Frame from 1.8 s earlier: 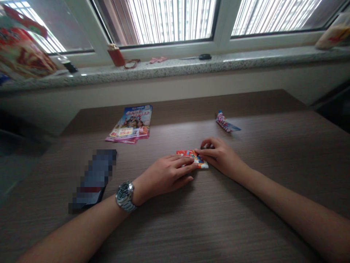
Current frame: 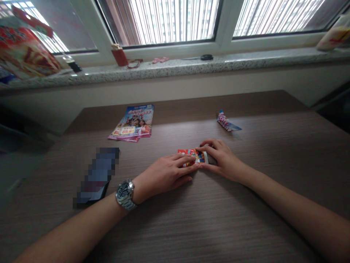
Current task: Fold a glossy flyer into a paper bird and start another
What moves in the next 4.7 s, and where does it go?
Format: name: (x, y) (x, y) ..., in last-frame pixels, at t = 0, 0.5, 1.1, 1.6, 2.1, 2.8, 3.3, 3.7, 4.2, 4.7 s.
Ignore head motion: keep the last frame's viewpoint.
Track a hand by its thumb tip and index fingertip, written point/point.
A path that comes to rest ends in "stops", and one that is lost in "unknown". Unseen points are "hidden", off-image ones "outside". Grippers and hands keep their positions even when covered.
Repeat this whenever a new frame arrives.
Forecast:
red and white glossy flyer: (194, 157) (193, 155) (194, 158) (196, 161) (196, 165) (195, 164) (196, 161) stops
left hand: (192, 178)/(205, 167) (194, 182)/(204, 165) (195, 185)/(204, 167) (190, 166)/(197, 158) (190, 169)/(195, 151) stops
right hand: (199, 165)/(197, 151) (203, 158)/(197, 148) (203, 155)/(194, 148) (203, 155)/(193, 150) (202, 156)/(194, 151) (201, 165)/(192, 158) (201, 159)/(193, 154) (203, 161)/(193, 152) (203, 162)/(193, 152) (205, 171)/(194, 151)

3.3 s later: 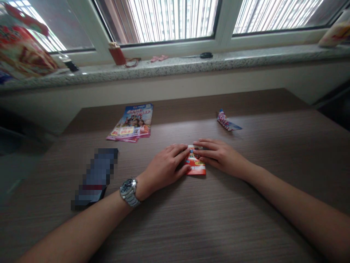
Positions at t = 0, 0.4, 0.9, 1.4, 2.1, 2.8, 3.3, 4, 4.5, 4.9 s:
right hand: (201, 159)/(193, 154) (203, 161)/(193, 152) (203, 163)/(193, 152) (205, 171)/(194, 151) (204, 155)/(203, 153) (204, 160)/(206, 160) (206, 173)/(207, 170) (204, 154)/(205, 155) (204, 146)/(205, 148) (203, 144)/(205, 145)

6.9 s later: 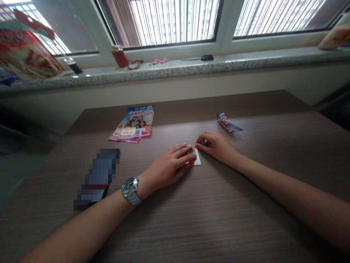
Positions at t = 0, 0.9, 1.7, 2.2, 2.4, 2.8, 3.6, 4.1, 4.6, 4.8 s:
red and white glossy flyer: (193, 156) (194, 144) (194, 147) (194, 147) (194, 147) (193, 147) (193, 147) (194, 148) (190, 148) (192, 150)
left hand: (189, 165)/(198, 157) (193, 150)/(199, 140) (193, 152)/(198, 140) (193, 152)/(198, 141) (193, 152)/(197, 140) (193, 152)/(198, 140) (193, 152)/(197, 140) (193, 152)/(198, 140) (191, 149)/(188, 142) (190, 148)/(190, 141)
right hand: (197, 145)/(198, 146) (199, 138)/(200, 139) (197, 138)/(201, 139) (197, 142)/(200, 142) (198, 147)/(201, 147) (200, 155)/(204, 154) (199, 152)/(202, 151) (198, 146)/(196, 142) (199, 144)/(196, 142) (199, 142)/(195, 142)

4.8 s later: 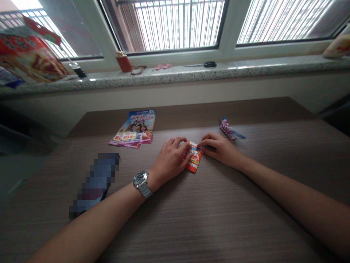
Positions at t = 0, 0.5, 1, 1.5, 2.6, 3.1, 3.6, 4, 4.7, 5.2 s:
red and white glossy flyer: (193, 157) (197, 158) (197, 158) (198, 159) (197, 158) (198, 158) (198, 158) (194, 150) (185, 142) (190, 144)
left hand: (192, 155)/(192, 148) (194, 160)/(197, 148) (195, 160)/(201, 151) (195, 160)/(201, 150) (194, 160)/(200, 150) (195, 160)/(201, 150) (195, 160)/(200, 151) (201, 169)/(204, 162) (196, 161)/(196, 146) (197, 162)/(199, 155)
right hand: (201, 149)/(197, 149) (203, 145)/(203, 146) (202, 145)/(204, 146) (202, 152)/(205, 152) (204, 176)/(209, 174) (204, 149)/(201, 148) (202, 149)/(196, 145) (202, 149)/(197, 145) (201, 150)/(197, 149) (202, 149)/(193, 144)

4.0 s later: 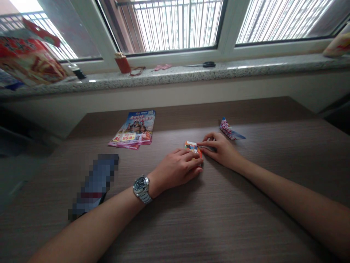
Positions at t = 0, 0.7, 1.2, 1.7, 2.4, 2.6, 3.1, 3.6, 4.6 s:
red and white glossy flyer: (194, 150) (185, 143) (189, 145) (189, 145) (190, 146) (190, 147) (190, 147) (190, 147) (185, 146)
left hand: (201, 170)/(204, 163) (196, 162)/(195, 147) (196, 163)/(199, 156) (196, 162)/(199, 151) (194, 161)/(195, 152) (193, 160)/(195, 153) (189, 154)/(195, 142) (185, 153)/(194, 146) (182, 155)/(190, 148)
right hand: (201, 149)/(196, 146) (201, 151)/(196, 150) (202, 150)/(193, 145) (199, 153)/(195, 149) (202, 150)/(196, 150) (203, 148)/(198, 148) (199, 154)/(200, 152) (199, 155)/(195, 152) (201, 153)/(198, 153)

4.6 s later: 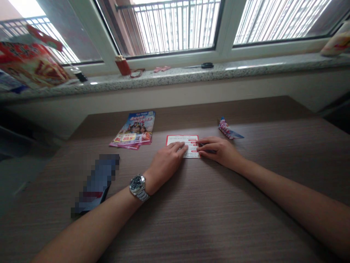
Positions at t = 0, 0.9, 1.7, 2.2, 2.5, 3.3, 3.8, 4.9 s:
red and white glossy flyer: (184, 146) (186, 149) (184, 153) (183, 153) (183, 153) (184, 152) stops
left hand: (181, 155)/(189, 147) (189, 161)/(192, 153) (123, 174)/(116, 156) (109, 184)/(93, 164) (107, 177)/(91, 160) (159, 176)/(165, 159) (193, 174)/(192, 156) (190, 169)/(192, 156)
right hand: (200, 153)/(197, 153) (199, 157)/(191, 154) (196, 166)/(187, 161) (195, 167)/(185, 161) (195, 166)/(186, 161) (198, 158)/(191, 155) (201, 153)/(194, 148) (203, 163)/(194, 155)

